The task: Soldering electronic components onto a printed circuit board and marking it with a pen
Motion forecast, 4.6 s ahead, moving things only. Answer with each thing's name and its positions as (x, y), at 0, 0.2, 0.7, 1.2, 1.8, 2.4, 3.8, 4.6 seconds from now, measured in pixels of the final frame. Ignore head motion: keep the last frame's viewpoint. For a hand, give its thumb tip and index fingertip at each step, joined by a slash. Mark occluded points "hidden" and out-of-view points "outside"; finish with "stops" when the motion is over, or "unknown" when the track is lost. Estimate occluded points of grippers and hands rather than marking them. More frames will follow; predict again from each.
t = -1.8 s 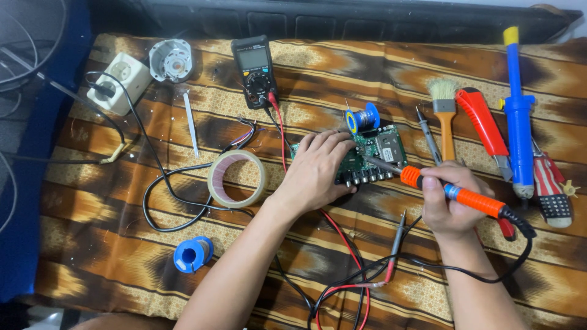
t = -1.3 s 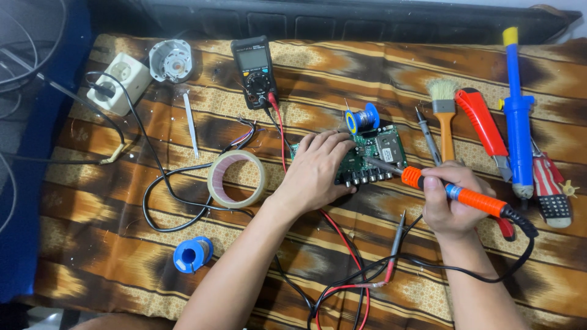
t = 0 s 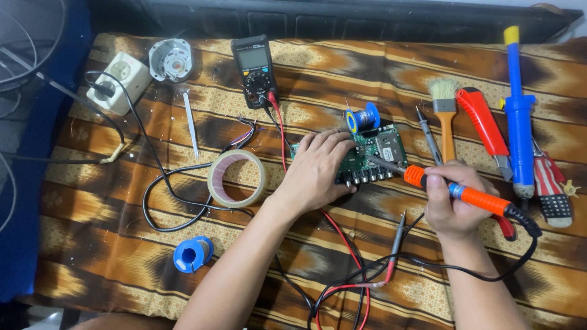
orange-handled soldering iron: (436, 183) (435, 183) (436, 184) (442, 184) (432, 184) (433, 185) (469, 145) (402, 155)
blue spool of solder wire: (362, 118) (362, 118) (362, 118) (362, 118) (362, 118) (362, 118) (361, 116) (365, 159)
left hand: (353, 194)/(354, 145) (353, 194)/(354, 145) (353, 194)/(354, 145) (353, 193)/(354, 144) (353, 194)/(354, 145) (353, 194)/(354, 145) (361, 136)/(361, 108) (384, 175)/(375, 149)
right hand: (435, 176)/(433, 168) (437, 176)/(433, 171) (436, 177)/(433, 170) (443, 176)/(441, 170) (431, 178)/(429, 171) (431, 179)/(428, 172) (455, 150)/(467, 135) (398, 168)/(396, 151)

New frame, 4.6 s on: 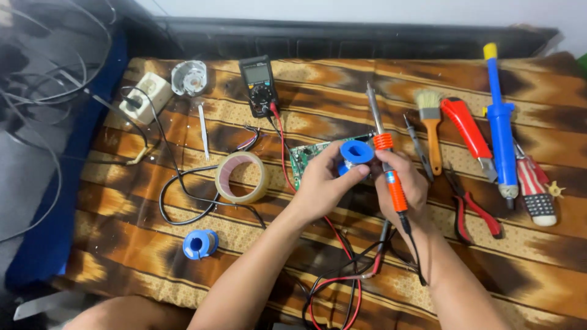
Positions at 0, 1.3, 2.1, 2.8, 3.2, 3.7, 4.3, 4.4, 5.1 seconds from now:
orange-handled soldering iron: (385, 154) (460, 167) (429, 181) (424, 183) stops
blue spool of solder wire: (354, 159) (323, 150) (326, 150) (327, 151) stops
left hand: (368, 170)/(362, 148) (333, 156)/(316, 145) (335, 157)/(315, 150) (336, 158)/(318, 147) (336, 158)/(319, 146) (336, 159)/(320, 145) stops
right hand: (383, 166)/(379, 150) (473, 160)/(464, 161) (433, 169)/(430, 172) (427, 171)/(424, 173) (423, 173)/(421, 174) (421, 173)/(420, 173) (426, 172)/(424, 175) (425, 173)/(422, 173) (421, 174)/(418, 175)

